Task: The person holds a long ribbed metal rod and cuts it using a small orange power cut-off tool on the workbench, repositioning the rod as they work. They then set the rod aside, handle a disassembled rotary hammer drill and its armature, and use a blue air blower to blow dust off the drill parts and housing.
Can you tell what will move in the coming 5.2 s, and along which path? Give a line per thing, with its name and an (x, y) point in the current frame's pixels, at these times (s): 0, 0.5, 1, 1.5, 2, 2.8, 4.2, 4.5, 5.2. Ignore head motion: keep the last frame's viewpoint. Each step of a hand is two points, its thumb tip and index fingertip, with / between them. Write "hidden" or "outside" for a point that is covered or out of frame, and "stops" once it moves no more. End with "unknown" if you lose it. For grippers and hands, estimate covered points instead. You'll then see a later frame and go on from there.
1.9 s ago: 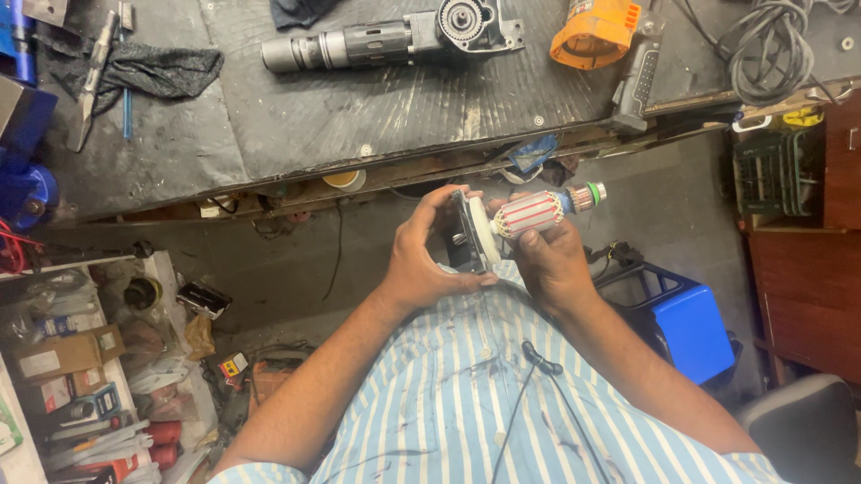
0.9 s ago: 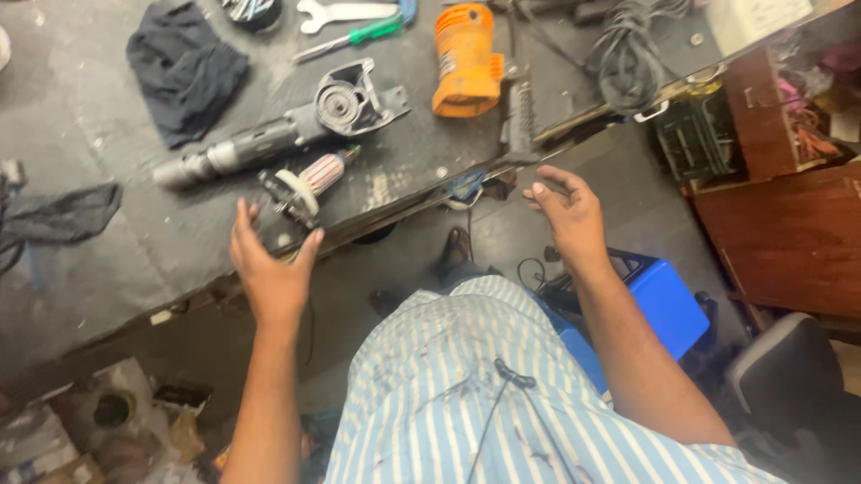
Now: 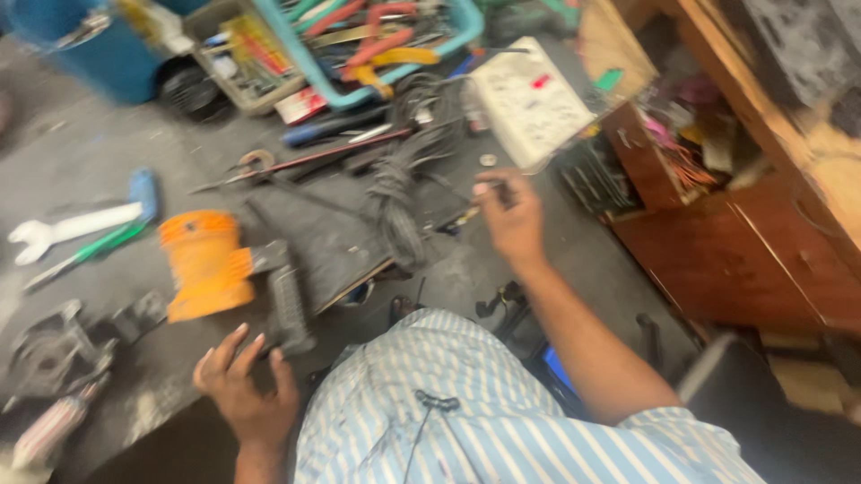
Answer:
left hand: (274, 353)/(257, 341) (406, 292)/(412, 281) (530, 274)/(540, 266) (842, 280)/(854, 261) (790, 182)/(790, 174) outside unknown
right hand: (480, 188)/(482, 179) (484, 295)/(482, 287) (606, 362)/(603, 355) (793, 272)/(742, 244) outside outside outside outside outside

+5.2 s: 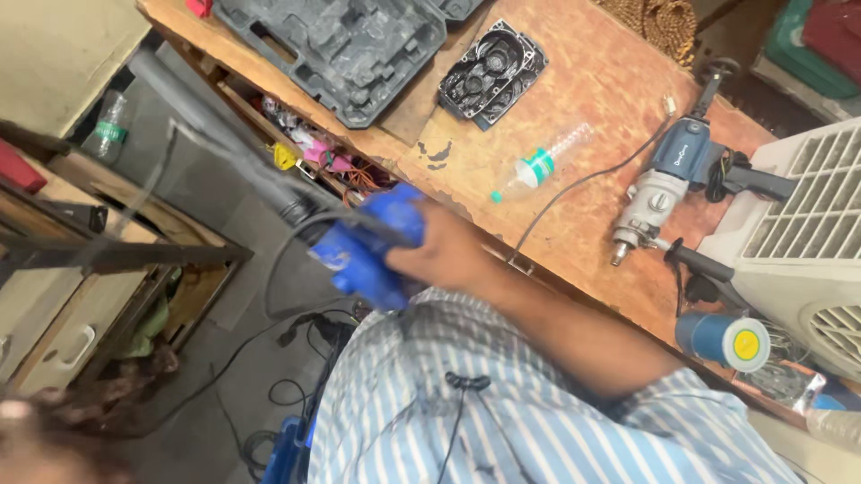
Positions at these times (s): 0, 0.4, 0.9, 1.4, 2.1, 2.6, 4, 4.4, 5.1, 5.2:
blue air blower with black nozzle: (361, 247) (309, 271) (384, 261) (308, 288) (253, 376) (123, 443) outside outside outside outside
left hand: (7, 399)/outside (335, 301)/(287, 270) (394, 279)/(372, 265) (317, 299)/(295, 285) (246, 385)/(239, 386) (113, 449)/(115, 445) outside outside outside outside
right hand: (393, 257)/(380, 215) (316, 292)/(309, 269) (430, 279)/(420, 273) (649, 102)/(660, 95) (644, 99)/(661, 91) (184, 259)/(177, 252) outside outside outside outside

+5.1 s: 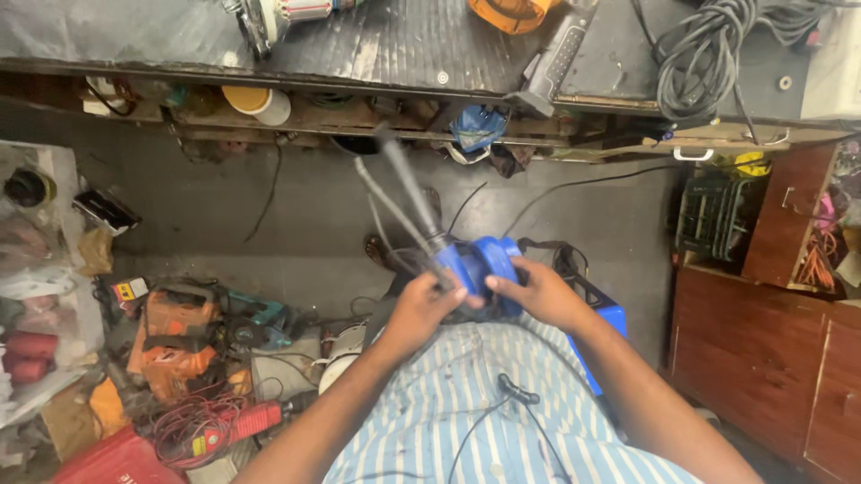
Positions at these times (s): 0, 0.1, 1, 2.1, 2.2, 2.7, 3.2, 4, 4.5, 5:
blue air blower with black nozzle: (474, 269) (470, 276) (564, 277) (564, 237) (569, 239) (584, 265) (597, 281) (713, 209) outside outside
orange drill motor housing with black handle: (514, 13) (514, 13) (514, 13) outside outside outside outside outside outside outside
left hand: (461, 292)/(461, 286) (437, 307)/(435, 304) (467, 70)/(451, 34) (559, 6)/outside (554, 14)/outside (546, 31)/outside (547, 29)/outside outside outside outside
right hand: (491, 284)/(490, 268) (491, 307)/(491, 281) (611, 278)/(581, 275) (592, 239)/(580, 258) (597, 238)/(583, 259) (628, 267)/(606, 277) (647, 281)/(623, 295) (815, 173)/(775, 203) outside outside

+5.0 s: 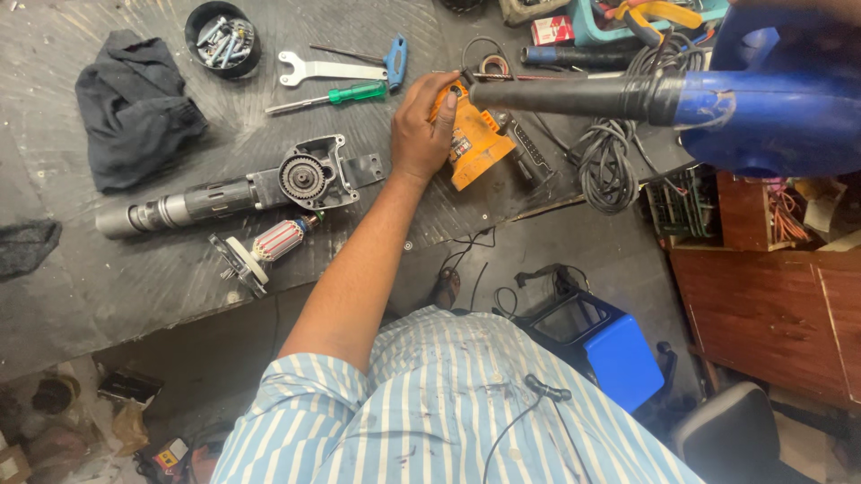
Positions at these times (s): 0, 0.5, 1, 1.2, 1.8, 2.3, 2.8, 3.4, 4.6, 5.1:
motor armature with fan and metal end plate: (270, 245) (270, 245) (270, 245) (270, 245) (273, 247) (238, 234) (264, 177) outside outside outside
blue air blower with black nozzle: (753, 110) (751, 252) (595, 316) (600, 327) (584, 313) (574, 316) (498, 347) (450, 360) (415, 374) (414, 371)
left hand: (453, 94)/(453, 75) (453, 98)/(440, 69) (456, 94)/(437, 66) (419, 185)/(401, 162) (294, 279)/(200, 229) (293, 254)/(155, 216) (278, 216)/(247, 187) outside outside outside
right hand: (731, 40)/(751, 76) (742, 171)/(746, 201) (631, 273)/(624, 298) (627, 288)/(624, 311) (605, 275)/(611, 299) (589, 268)/(595, 293) (525, 298)/(525, 319) (469, 318)/(462, 330) (437, 332)/(437, 348) (431, 332)/(435, 349)

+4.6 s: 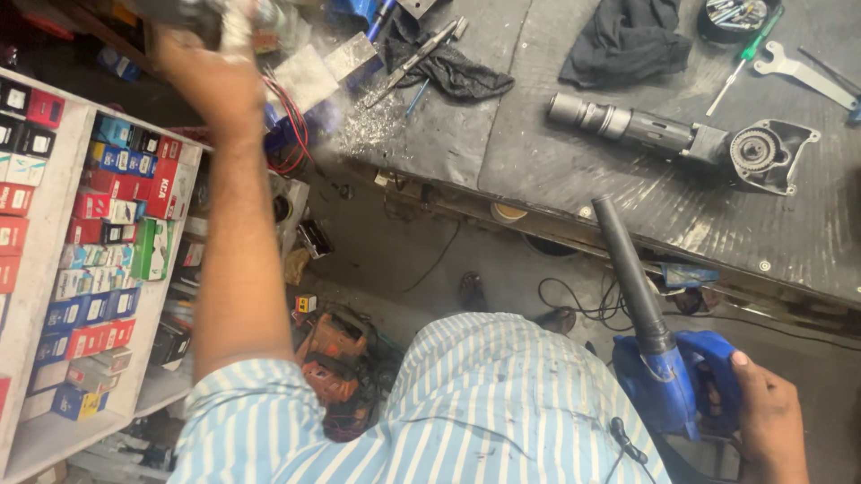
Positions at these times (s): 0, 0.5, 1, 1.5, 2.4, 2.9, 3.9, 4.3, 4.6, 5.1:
motor armature with fan and metal end plate: (222, 16) (203, 27) (215, 30) (229, 45) (259, 43) (276, 72) (230, 58) (237, 53) (242, 39) (263, 38)
blue air blower with black nozzle: (670, 382) (669, 378) (659, 379) (654, 374) (662, 369) (631, 331) (456, 290) (461, 270) (496, 285) (483, 264)
left hand: (249, 24)/(215, 15) (252, 21)/outside (226, 20)/outside (266, 41)/(218, 34) (303, 42)/(243, 35) (314, 45)/(283, 62) (272, 60)/(271, 47) (274, 55)/(271, 48) (280, 57)/(276, 46) (292, 46)/(277, 26)
right hand: (738, 359)/(710, 374) (728, 356)/(704, 374) (720, 354)/(700, 374) (711, 347)/(693, 368) (727, 351)/(703, 362) (664, 321)/(660, 322) (481, 251)/(492, 269) (497, 215)/(507, 242) (512, 232)/(540, 260) (508, 221)/(527, 253)

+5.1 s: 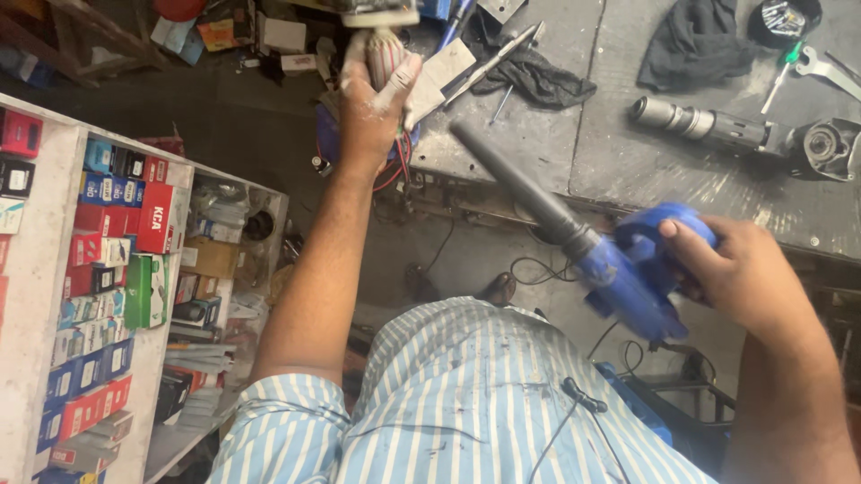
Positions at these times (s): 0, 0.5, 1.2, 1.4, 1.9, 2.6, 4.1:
motor armature with fan and metal end plate: (383, 48) (430, 78) (558, 169) (600, 174) (662, 187) (715, 164) (578, 136)
blue air blower with black nozzle: (632, 272) (657, 287) (736, 369) (758, 379) (808, 397) (823, 375) outside
left hand: (419, 57)/(397, 34) (458, 105)/(451, 83) (547, 156)/(571, 143) (587, 164)/(613, 153) (662, 181)/(661, 173) (727, 149)/(737, 136) (604, 142)/(582, 137)
right hand: (673, 229)/(675, 256) (720, 252)/(705, 264) (772, 360)/(761, 359) (797, 371)/(780, 373) (851, 389)/(835, 390) (851, 365)/(835, 365) outside

